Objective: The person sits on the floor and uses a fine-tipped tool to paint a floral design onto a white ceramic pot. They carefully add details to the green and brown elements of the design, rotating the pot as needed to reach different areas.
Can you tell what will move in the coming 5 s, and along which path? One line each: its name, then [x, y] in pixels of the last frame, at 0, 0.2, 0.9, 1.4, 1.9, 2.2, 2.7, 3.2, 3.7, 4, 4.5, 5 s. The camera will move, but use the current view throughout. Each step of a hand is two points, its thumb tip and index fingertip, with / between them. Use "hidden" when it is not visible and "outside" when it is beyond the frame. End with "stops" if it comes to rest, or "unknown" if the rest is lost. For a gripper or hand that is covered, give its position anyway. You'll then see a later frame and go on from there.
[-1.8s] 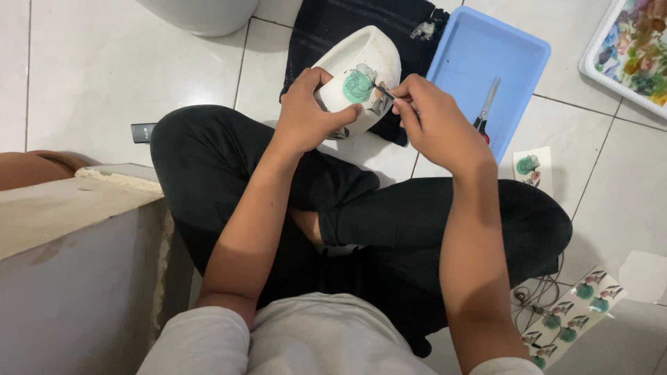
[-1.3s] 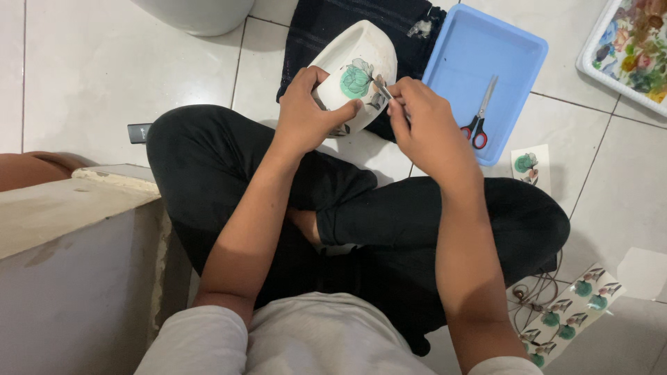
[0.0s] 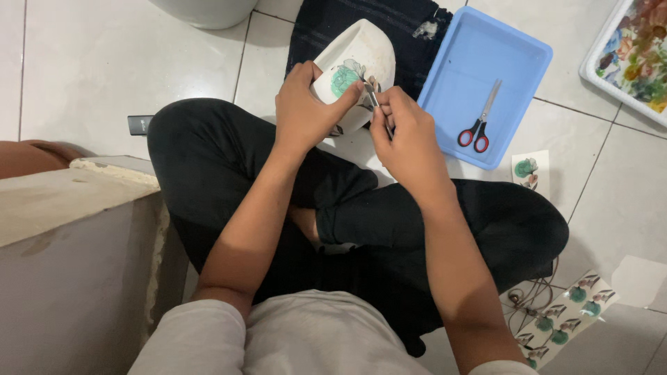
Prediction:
slim metal craft knife: [379, 109] [377, 111] [370, 113] [376, 110] [385, 105] [384, 105] [385, 105] [389, 101] [390, 101] [391, 100] [390, 94] [388, 92]
right hand: [376, 113]/[376, 111] [375, 114]/[375, 114] [366, 114]/[367, 113] [373, 110]/[373, 108] [379, 102]/[380, 103] [379, 104]/[380, 105] [382, 107]/[381, 106] [390, 106]/[387, 103] [390, 106]/[384, 103] [392, 104]/[388, 106] [396, 99]/[387, 98] [396, 96]/[386, 94]

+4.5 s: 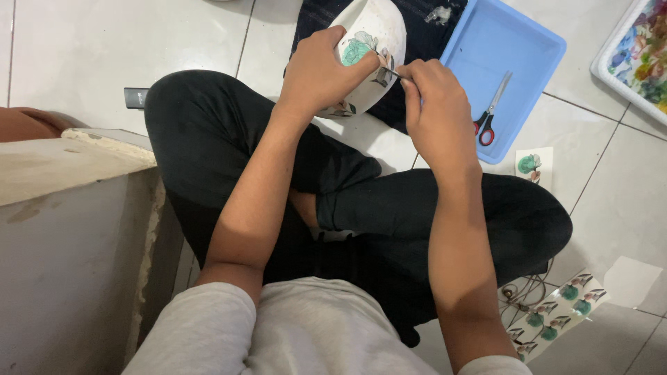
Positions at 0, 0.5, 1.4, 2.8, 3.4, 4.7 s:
slim metal craft knife: [401, 77] [400, 75] [388, 128] [385, 131] [383, 130] [384, 137]
left hand: [375, 57]/[341, 66] [374, 57]/[339, 65] [375, 62]/[341, 75] [379, 61]/[350, 77] [383, 55]/[363, 76] [379, 45]/[355, 64]
right hand: [408, 83]/[398, 81] [408, 80]/[397, 78] [383, 103]/[388, 103] [382, 105]/[388, 107] [382, 102]/[390, 104] [376, 114]/[383, 117]

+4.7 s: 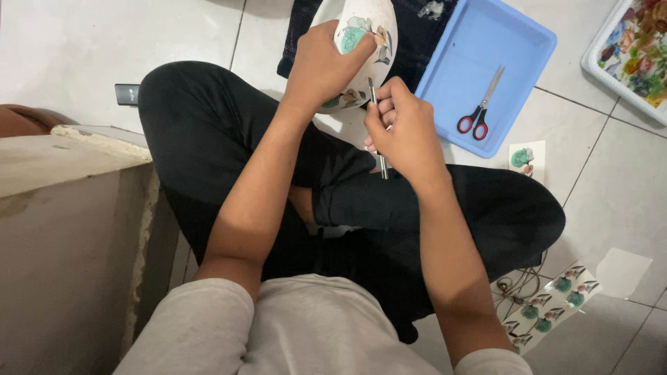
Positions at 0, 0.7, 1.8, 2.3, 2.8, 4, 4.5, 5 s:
white ceramic pot with floral design: [355, 46] [352, 41] [357, 46] [356, 54] [354, 54] [364, 57] [374, 67] [369, 46]
slim metal craft knife: [378, 129] [389, 82] [502, 85] [499, 78] outside hidden hidden hidden
left hand: [372, 37]/[349, 57] [368, 40]/[347, 59] [341, 9]/[331, 61] [377, 37]/[357, 72] [404, 67]/[370, 81] [397, 41]/[358, 70] [391, 46]/[363, 63] outside/[368, 30]
right hand: [370, 107]/[377, 110] [371, 78]/[371, 80] [473, 50]/[494, 37] [472, 47]/[475, 48] outside [449, 84]/[444, 76] [436, 106]/[434, 81] [424, 84]/[419, 80]

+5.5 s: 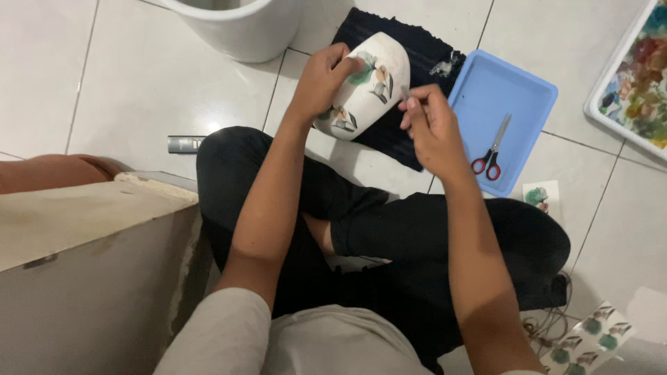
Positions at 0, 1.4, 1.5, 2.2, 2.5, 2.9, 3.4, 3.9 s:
white ceramic pot with floral design: [364, 85] [375, 78] [372, 76] [372, 84] [375, 81] [380, 79] [378, 81] [376, 84]
left hand: [360, 59]/[341, 73] [375, 80]/[359, 54] [372, 83]/[355, 55] [373, 80]/[353, 65] [377, 80]/[354, 68] [386, 78]/[366, 64] stops

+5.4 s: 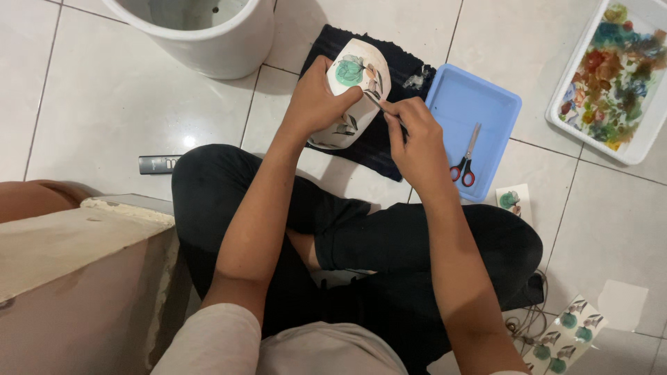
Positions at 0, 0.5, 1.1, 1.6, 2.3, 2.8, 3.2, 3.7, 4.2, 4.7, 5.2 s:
slim metal craft knife: [381, 103] [388, 104] [396, 110] [395, 119] [389, 113] [387, 114] [381, 115] stops
left hand: [357, 89]/[339, 82] [353, 88]/[336, 81] [350, 85]/[331, 79] [348, 84]/[330, 76] [349, 85]/[331, 76] [350, 84]/[331, 74] [347, 84]/[330, 73] [348, 82]/[331, 74] [348, 79]/[332, 77] [347, 73]/[333, 78] [348, 69]/[335, 83]

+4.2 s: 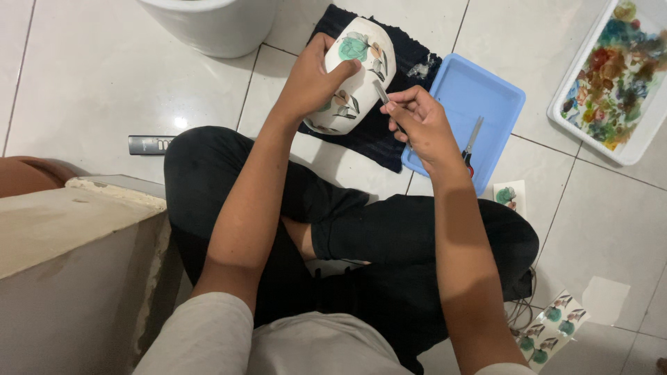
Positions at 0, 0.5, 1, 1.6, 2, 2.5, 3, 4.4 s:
white ceramic pot with floral design: [351, 75] [351, 75] [354, 78] [353, 77] [352, 73] [350, 71] [351, 72] [332, 60]
slim metal craft knife: [388, 102] [388, 102] [387, 102] [427, 100] [430, 95] [437, 90] [435, 81] [412, 94]
left hand: [355, 63]/[338, 60] [355, 57]/[340, 62] [356, 52]/[342, 67] [340, 35]/[324, 61] [340, 31]/[325, 57] [337, 26]/[323, 54] [338, 28]/[323, 54] [293, 9]/[292, 34]
right hand: [389, 103]/[390, 102] [389, 102]/[390, 101] [388, 103]/[390, 100] [427, 85]/[428, 79] [430, 93]/[433, 78] [439, 96]/[434, 83] [443, 89]/[440, 79] [415, 96]/[414, 93]

